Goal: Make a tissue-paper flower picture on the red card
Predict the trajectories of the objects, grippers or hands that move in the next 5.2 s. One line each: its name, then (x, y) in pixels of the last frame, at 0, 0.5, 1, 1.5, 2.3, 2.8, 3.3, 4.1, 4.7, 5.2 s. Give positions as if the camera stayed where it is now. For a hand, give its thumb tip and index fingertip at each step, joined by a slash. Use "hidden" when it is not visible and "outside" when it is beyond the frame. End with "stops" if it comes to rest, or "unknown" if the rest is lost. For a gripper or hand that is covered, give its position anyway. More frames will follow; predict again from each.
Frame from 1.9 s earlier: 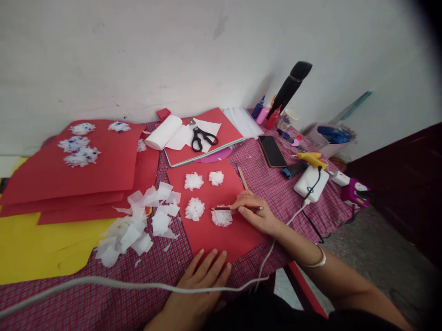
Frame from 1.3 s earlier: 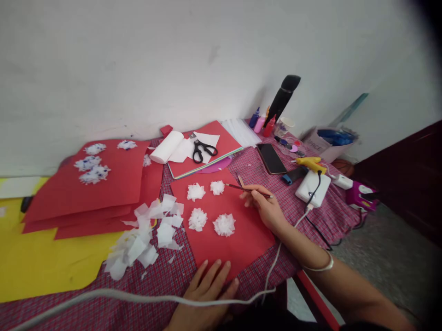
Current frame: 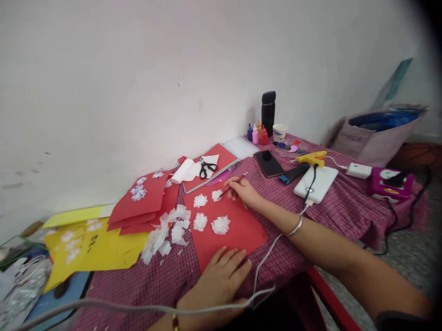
red pencil: (233, 184) (249, 171) (247, 180) (250, 178) (244, 179) stops
stack of colored paper with red top sheet: (214, 165) (214, 165) (214, 165) (214, 165) (214, 165) (213, 165) (211, 165) (207, 166) stops
left hand: (249, 308)/(252, 266) (243, 305)/(255, 288) (242, 288)/(249, 268) (241, 284)/(249, 273) (237, 322)/(241, 273) (240, 302)/(246, 272) (238, 305)/(246, 272) (239, 287)/(248, 271) (236, 308)/(242, 272) (236, 308)/(243, 272)
right hand: (228, 184)/(227, 187) (242, 171)/(241, 174) (246, 185)/(235, 179) (252, 184)/(240, 184) (247, 178)/(242, 172) unknown

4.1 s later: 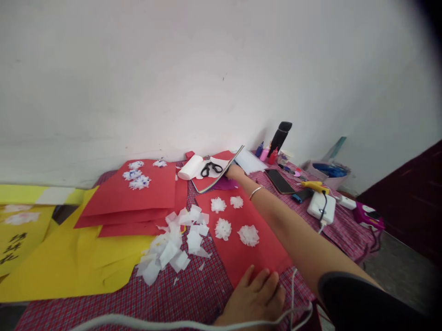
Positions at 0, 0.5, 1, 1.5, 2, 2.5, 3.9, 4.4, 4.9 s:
black brush pen: hidden hidden hidden (253, 154) (262, 168) (258, 172) hidden hidden hidden
left hand: (279, 310)/(284, 290) outside/(286, 292) outside/(286, 292) outside/(289, 294) outside/(282, 292) outside/(280, 293) (274, 303)/(282, 292) (274, 304)/(282, 292) (279, 307)/(284, 291)

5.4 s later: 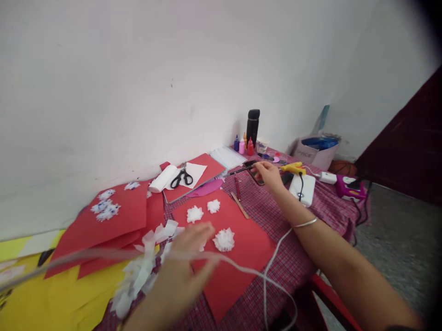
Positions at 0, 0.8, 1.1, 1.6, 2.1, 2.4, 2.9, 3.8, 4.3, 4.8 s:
black brush pen: (245, 169) (246, 181) (243, 186) (241, 183) (242, 193) (248, 181) (240, 186) (213, 209) (214, 211) (216, 210)
translucent pen cap: (227, 175) (233, 193) (231, 197) (228, 194) (232, 204) (243, 250) (279, 306) hidden hidden hidden
right hand: (255, 166)/(252, 169) (254, 173)/(251, 172) (251, 176)/(248, 175) (245, 174)/(246, 176) (240, 182)/(242, 188) (250, 173)/(252, 179) (242, 183)/(238, 184) (213, 204)/(212, 208) (213, 206)/(213, 211) (215, 205)/(217, 211)

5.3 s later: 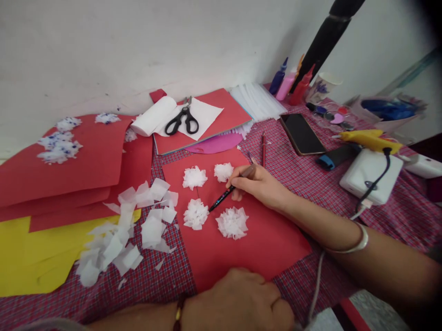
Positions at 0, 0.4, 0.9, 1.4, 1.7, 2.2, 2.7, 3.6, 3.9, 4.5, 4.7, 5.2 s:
black brush pen: (231, 189) (235, 191) (258, 180) (272, 205) (271, 205) (290, 213) (302, 212) (291, 216) (309, 189) (261, 174) (257, 174) (252, 177)
translucent pen cap: hidden (300, 329) (298, 329) (293, 319) (291, 318) (290, 319) (290, 316) (294, 322) (291, 318) (289, 316) (291, 317) hidden
left hand: outside/(274, 317) outside/(277, 321) outside/(278, 326) (293, 330)/(279, 318) (289, 328)/(277, 319) (287, 323)/(275, 322) (286, 321)/(276, 320) (290, 326)/(278, 327) (287, 328)/(277, 319) outside/(271, 309) outside/(272, 310) outside/(272, 313)
right hand: (228, 183)/(229, 188) (232, 184)/(231, 191) (258, 167)/(257, 175) (268, 196)/(267, 203) (268, 196)/(268, 203) (281, 205)/(285, 214) (290, 196)/(292, 209) (279, 202)/(287, 213) (306, 167)/(303, 181) (263, 164)/(267, 170) (261, 162)/(265, 169) (256, 169)/(260, 175)

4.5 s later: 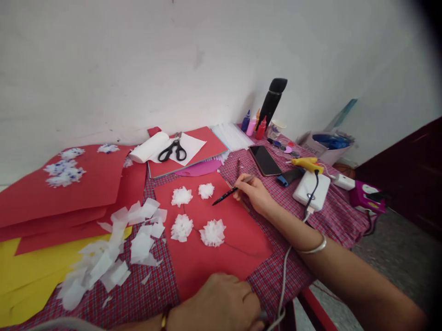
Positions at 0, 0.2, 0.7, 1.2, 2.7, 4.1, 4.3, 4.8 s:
black brush pen: (233, 190) (230, 190) (227, 193) (220, 208) (229, 194) stops
left hand: outside/(248, 312) outside/(248, 312) (265, 330)/(247, 313) outside/(249, 312) (260, 315)/(246, 314) (264, 319)/(252, 314) stops
right hand: (233, 183)/(237, 187) (231, 181)/(236, 187) (229, 186)/(233, 191) (221, 201)/(227, 205) (221, 194)/(224, 198) (221, 194)/(225, 197) (224, 193)/(227, 196) (225, 192)/(227, 197)

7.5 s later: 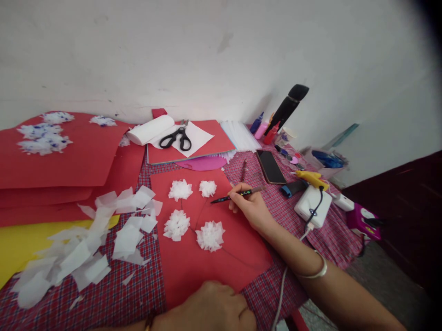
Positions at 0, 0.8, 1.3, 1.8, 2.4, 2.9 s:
black brush pen: (236, 196) (247, 190) (231, 192) (226, 191) (224, 191) (224, 195)
left hand: outside (245, 330)/outside outside/(239, 325) outside/(240, 328) outside/(241, 328) outside/(239, 324)
right hand: (229, 192)/(230, 197) (240, 187)/(237, 189) (224, 189)/(226, 195) (221, 188)/(222, 193) (218, 188)/(220, 193) (221, 192)/(224, 196)

